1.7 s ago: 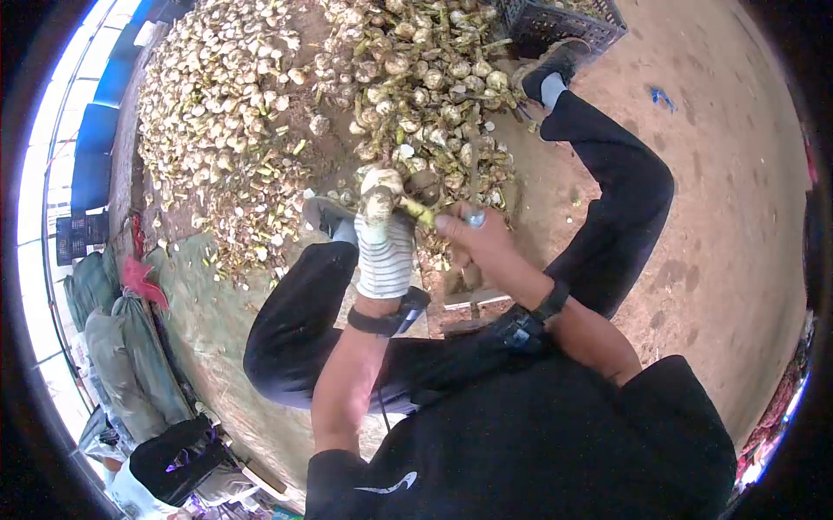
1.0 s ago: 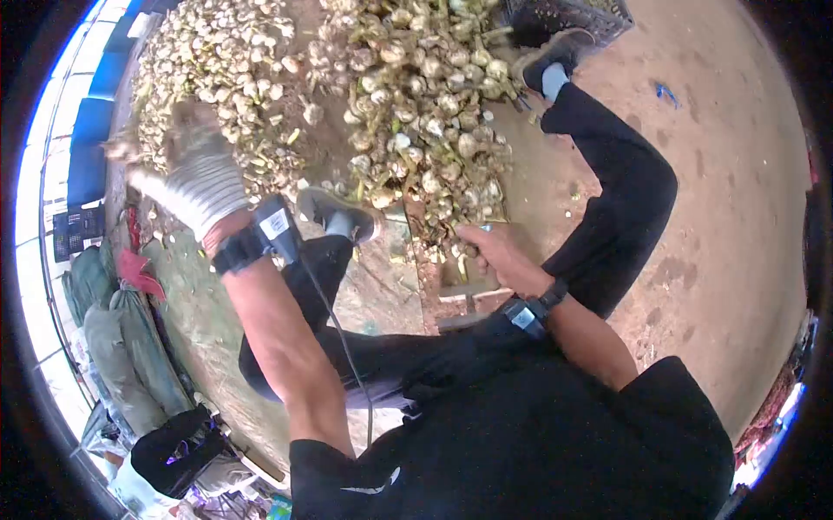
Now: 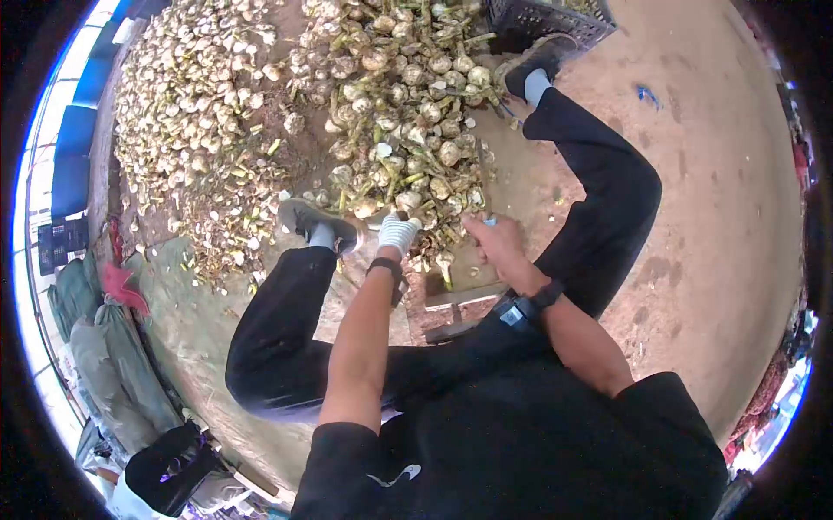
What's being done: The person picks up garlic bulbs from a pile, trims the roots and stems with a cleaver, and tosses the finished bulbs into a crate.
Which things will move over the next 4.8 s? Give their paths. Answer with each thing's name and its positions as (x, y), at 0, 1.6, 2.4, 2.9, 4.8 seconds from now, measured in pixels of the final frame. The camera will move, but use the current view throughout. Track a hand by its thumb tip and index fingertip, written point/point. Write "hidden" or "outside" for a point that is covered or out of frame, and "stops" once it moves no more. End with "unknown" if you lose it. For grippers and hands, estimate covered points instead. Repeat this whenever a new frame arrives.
metal cleaver: (485, 182) (461, 211) (442, 189) (471, 192) (464, 219)
garlic bulb: (407, 201) (384, 236) (361, 204) (125, 71) hidden
left hand: (416, 222)/(404, 216) (411, 249)/(406, 217) (357, 205)/(370, 195) (275, 112)/(279, 106) (415, 250)/(414, 226)
right hand: (467, 221)/(475, 232) (473, 253)/(484, 256) (436, 241)/(441, 262) (452, 227)/(463, 244) (477, 250)/(484, 247)

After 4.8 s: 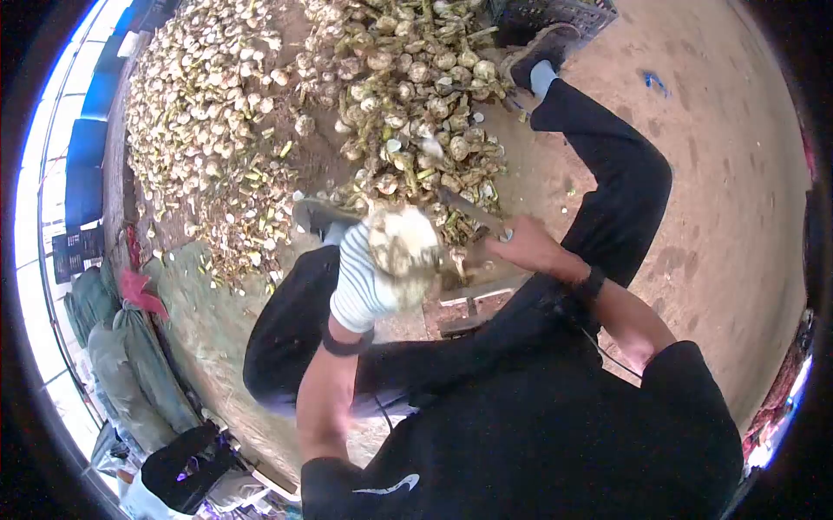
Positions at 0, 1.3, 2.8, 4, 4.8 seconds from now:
metal cleaver: (472, 212) (471, 187) (455, 183) (429, 253) (470, 201)
garlic bulb: (404, 239) (115, 118) hidden hidden hidden
garlic bulb: hidden (373, 202) (439, 207) (424, 221) (417, 228)
left hand: (420, 242)/(418, 218) (259, 122)/(248, 122) (424, 221)/(416, 188) (444, 256)/(425, 225) (427, 240)/(420, 208)
right hand: (486, 242)/(494, 239) (451, 221)/(457, 238) (446, 239)/(465, 241) (462, 274)/(476, 266) (483, 249)/(492, 249)

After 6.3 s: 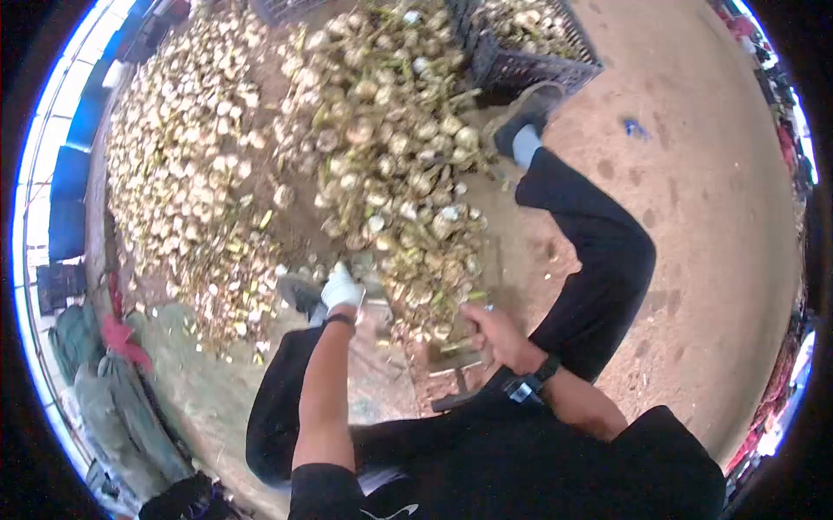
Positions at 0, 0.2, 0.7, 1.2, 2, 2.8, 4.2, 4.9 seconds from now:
metal cleaver: (487, 276) (492, 271) (506, 265) (495, 273) (483, 260) (465, 290) (452, 281) (455, 313)
garlic bulb: hidden hidden hidden hidden (399, 295) (397, 312) (346, 334) (214, 318)
left hand: (361, 279)/(343, 269) (373, 254)/(359, 257) (414, 233)/(396, 218) (371, 250)/(341, 243) (420, 300)/(415, 291) (402, 335)/(397, 294) (331, 345)/(346, 316) (187, 339)/(213, 316)
right hand: (465, 310)/(468, 319) (468, 300)/(473, 311) (482, 292)/(480, 305) (477, 293)/(479, 302) (458, 294)/(462, 311) (456, 342)/(472, 335) (424, 328)/(429, 338) (438, 347)/(446, 356)

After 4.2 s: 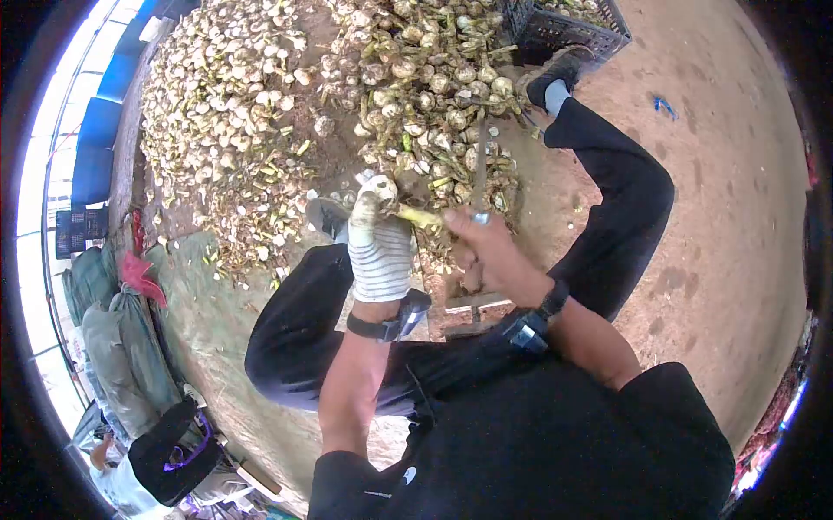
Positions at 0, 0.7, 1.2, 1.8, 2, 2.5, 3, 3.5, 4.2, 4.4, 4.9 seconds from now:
metal cleaver: (482, 169) (481, 224) (500, 188) (495, 165) (484, 161) (429, 233) (477, 196) (488, 159) (524, 173) (541, 175) (497, 166)
garlic bulb: (379, 192) (255, 162) hidden hidden hidden hidden hidden hidden hidden hidden hidden
garlic bulb: hidden hidden (406, 164) (452, 190) (449, 199) (415, 207) (403, 199) (401, 195) (149, 125) hidden hidden
garlic bulb: hidden hidden hidden hidden hidden hidden hidden hidden hidden (451, 218) (459, 197)
left hand: (362, 199)/(381, 178) (223, 181)/(257, 155) (408, 171)/(407, 180) (455, 244)/(448, 216) (465, 219)/(459, 190) (439, 243)/(427, 216) (406, 211)/(412, 188) (414, 204)/(404, 181) (317, 139)/(315, 134) (448, 207)/(431, 203) (429, 208)/(426, 193)
right hand: (452, 210)/(454, 227) (461, 255)/(467, 268) (482, 218)/(480, 230) (458, 215)/(470, 226) (450, 221)/(463, 225) (463, 259)/(474, 248) (482, 238)/(491, 243) (459, 207)/(464, 208) (491, 205)/(492, 221) (514, 196)/(513, 209) (479, 190)/(474, 209)

